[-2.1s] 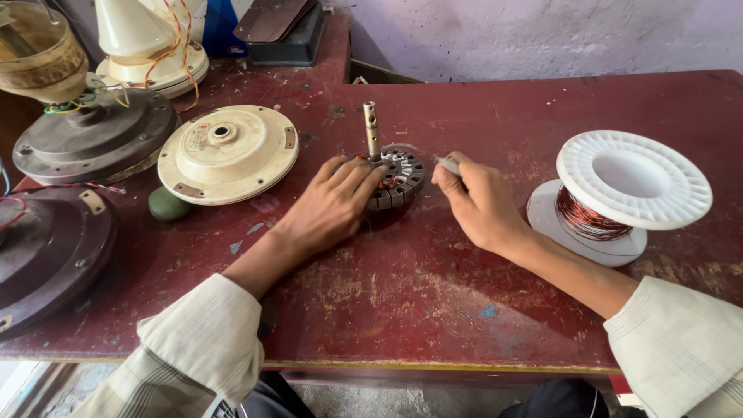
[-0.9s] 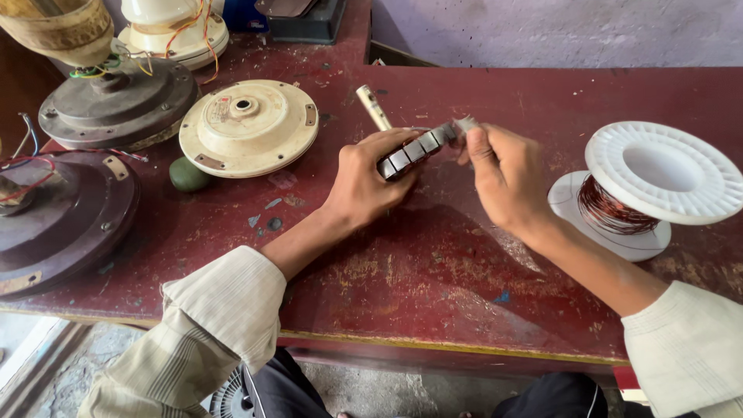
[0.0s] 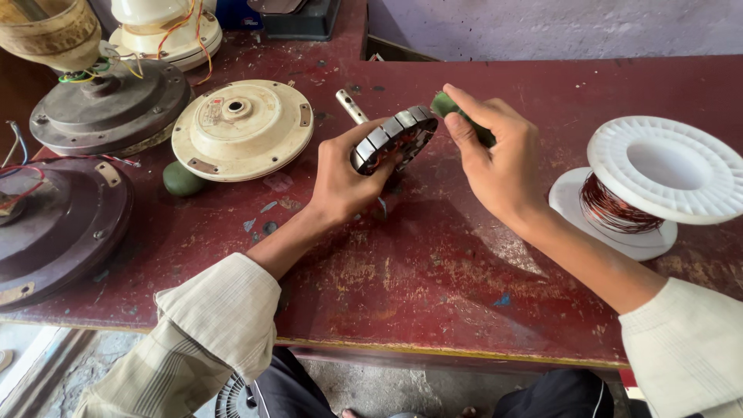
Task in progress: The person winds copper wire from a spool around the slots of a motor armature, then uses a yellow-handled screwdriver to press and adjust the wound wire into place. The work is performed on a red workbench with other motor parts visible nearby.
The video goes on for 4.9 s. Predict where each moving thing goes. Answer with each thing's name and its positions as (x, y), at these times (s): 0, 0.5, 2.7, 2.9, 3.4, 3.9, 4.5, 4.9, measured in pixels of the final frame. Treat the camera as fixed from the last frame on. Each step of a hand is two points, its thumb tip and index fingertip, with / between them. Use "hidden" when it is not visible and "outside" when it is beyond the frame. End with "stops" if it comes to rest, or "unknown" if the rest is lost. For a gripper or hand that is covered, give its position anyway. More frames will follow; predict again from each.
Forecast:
slotted motor armature with shaft: (395, 140) (388, 146) (418, 171) (402, 159) (397, 155) (395, 148) (397, 152) (397, 155)
yellow-handled screwdriver: hidden hidden hidden (674, 211) (477, 145) (487, 190) (491, 118) (505, 126)
small flat green tool: (460, 116) (425, 120) hidden hidden hidden (502, 154) stops
left hand: (396, 161)/(392, 121) (396, 160)/(394, 118) (400, 194)/(418, 146) (393, 180)/(409, 133) (384, 177)/(401, 133) (373, 169)/(392, 123) (379, 172)/(395, 133) (384, 175)/(398, 135)
right hand: (448, 116)/(447, 87) (421, 133)/(413, 110) unknown

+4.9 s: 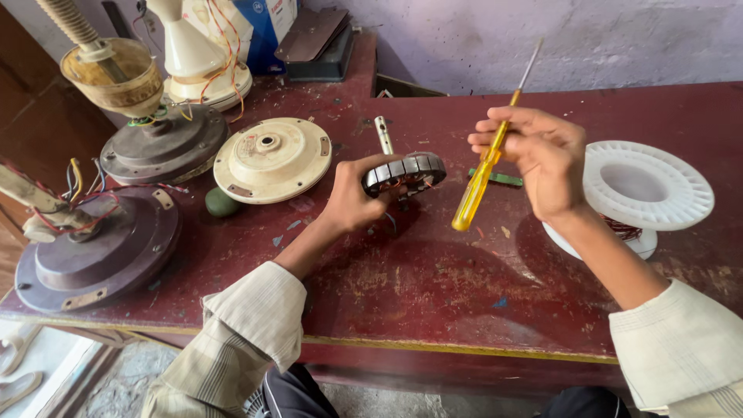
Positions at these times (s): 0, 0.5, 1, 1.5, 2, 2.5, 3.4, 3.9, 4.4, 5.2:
yellow-handled screwdriver: (493, 149) (551, 156) (546, 182) (544, 186) (543, 164) (539, 122) (521, 123) (495, 132) (495, 128) (482, 164)
left hand: (392, 192)/(403, 158) (402, 189)/(402, 161) (401, 187)/(399, 162) (400, 186)/(399, 161) (397, 186)/(398, 159) (395, 183)/(396, 156) (394, 179)/(389, 150) (399, 194)/(410, 162) (411, 185)/(407, 161) (408, 193)/(405, 170)
right hand: (506, 133)/(491, 113) (530, 129)/(494, 159) (496, 175)/(478, 173) (495, 179)/(475, 178) (489, 162)/(470, 166) (483, 134)/(463, 150) (466, 136)/(448, 151) (443, 150)/(438, 174) (444, 150)/(440, 171) (438, 178)/(442, 191)

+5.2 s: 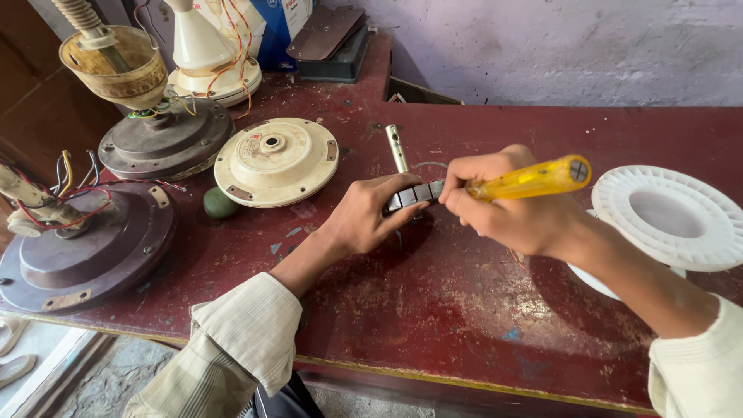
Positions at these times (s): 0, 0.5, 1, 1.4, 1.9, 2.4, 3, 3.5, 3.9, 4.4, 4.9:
slotted motor armature with shaft: (414, 197) (431, 224) (426, 220) (421, 217) (424, 212) (420, 220) (423, 217) (419, 215) (423, 201) (393, 172) (413, 181)
yellow-handled screwdriver: hidden hidden hidden hidden hidden (485, 206) (454, 194) stops
small flat green tool: (509, 194) (509, 194) (509, 194) (509, 194) (509, 194) (497, 194) (491, 193) (487, 153) (460, 184) (452, 168) (462, 170)
left hand: (421, 209)/(418, 184) (425, 248)/(426, 211) (421, 238)/(418, 204) (422, 232)/(417, 201) (420, 227)/(416, 196) (418, 256)/(421, 217) (420, 251)/(422, 211) (408, 238)/(430, 203) (418, 219)/(418, 187) (398, 164)/(388, 154) (414, 190)/(411, 174)
right hand: (455, 197)/(458, 211) (517, 185)/(505, 203) (478, 196)/(469, 211) (454, 193)/(456, 208) (522, 150)/(502, 141) (488, 194)/(472, 181) (512, 207)/(515, 197) (485, 163)/(483, 147) (467, 195)/(457, 171) (456, 178)/(450, 153) (449, 193)/(447, 159)

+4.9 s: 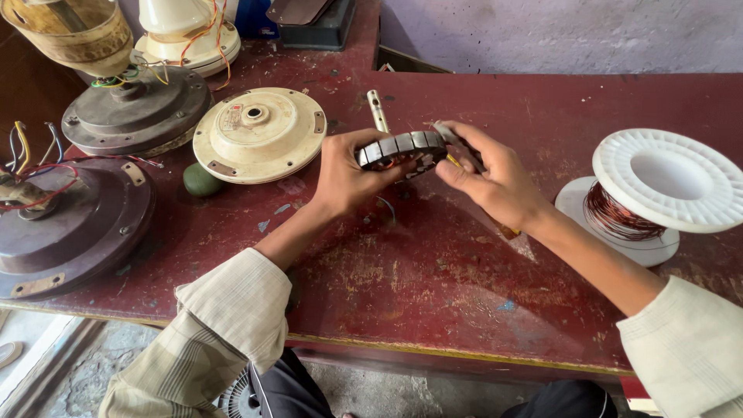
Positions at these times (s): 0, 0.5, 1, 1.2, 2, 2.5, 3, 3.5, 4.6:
slotted motor armature with shaft: (402, 154) (401, 177) (420, 166) (424, 178) (426, 179) (435, 172) stops
small flat green tool: (453, 139) (466, 165) (449, 180) (448, 191) (469, 167) (457, 168) (459, 169) (454, 164) (449, 163)
left hand: (403, 164)/(399, 148) (403, 184)/(398, 150) (410, 152)/(417, 121) (397, 137)/(439, 153) (424, 200)/(431, 134) (432, 192)/(449, 153) (427, 188)/(453, 145) (426, 192)/(449, 149) (426, 189)/(449, 150)
right hand: (439, 166)/(437, 131) (433, 193)/(450, 177) (414, 213)/(433, 193) (414, 217)/(429, 202) (473, 178)/(467, 136) (452, 188)/(451, 160) (458, 179)/(455, 157) (455, 183)/(449, 161) (453, 184)/(446, 158)

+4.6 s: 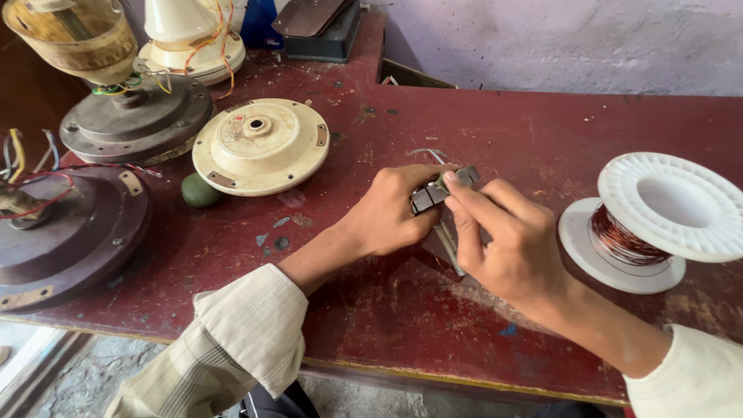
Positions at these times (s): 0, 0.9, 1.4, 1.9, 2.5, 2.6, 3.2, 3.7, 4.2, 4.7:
small flat green tool: (454, 187) (450, 187) (460, 188) (464, 184) (467, 204) (472, 202) (474, 208) (476, 200) (471, 201) (480, 194)
left hand: (429, 211)/(453, 172) (426, 216)/(453, 168) (426, 216)/(453, 168) (425, 216)/(452, 170) (447, 212)/(447, 157) (440, 215)/(431, 161) (438, 203)/(437, 197) (445, 203)/(441, 198) (456, 213)/(420, 153) (437, 218)/(445, 178)
right hand: (457, 208)/(451, 182) (455, 205)/(448, 182) (466, 195)/(458, 174) (467, 197)/(459, 181) (458, 199)/(450, 180) (461, 197)/(452, 179) (459, 196)/(451, 178) (468, 193)/(459, 172) (472, 194)/(465, 177) (470, 186)/(464, 172)

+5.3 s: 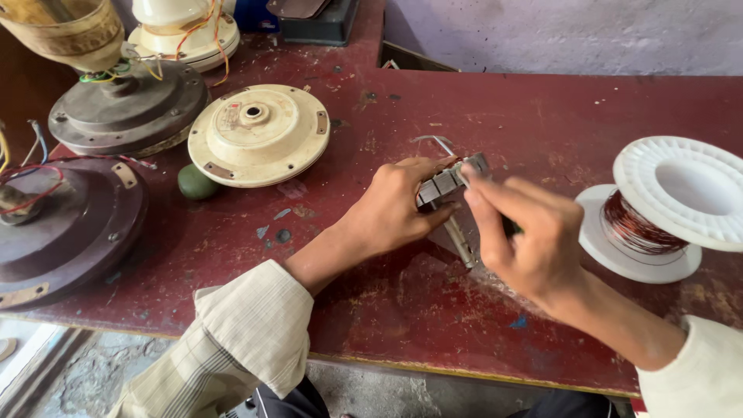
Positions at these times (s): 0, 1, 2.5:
small flat green tool: (482, 192) (492, 175) (494, 174)
right hand: (478, 184)/(470, 168) (487, 175)/(481, 163) (487, 171)/(481, 151)

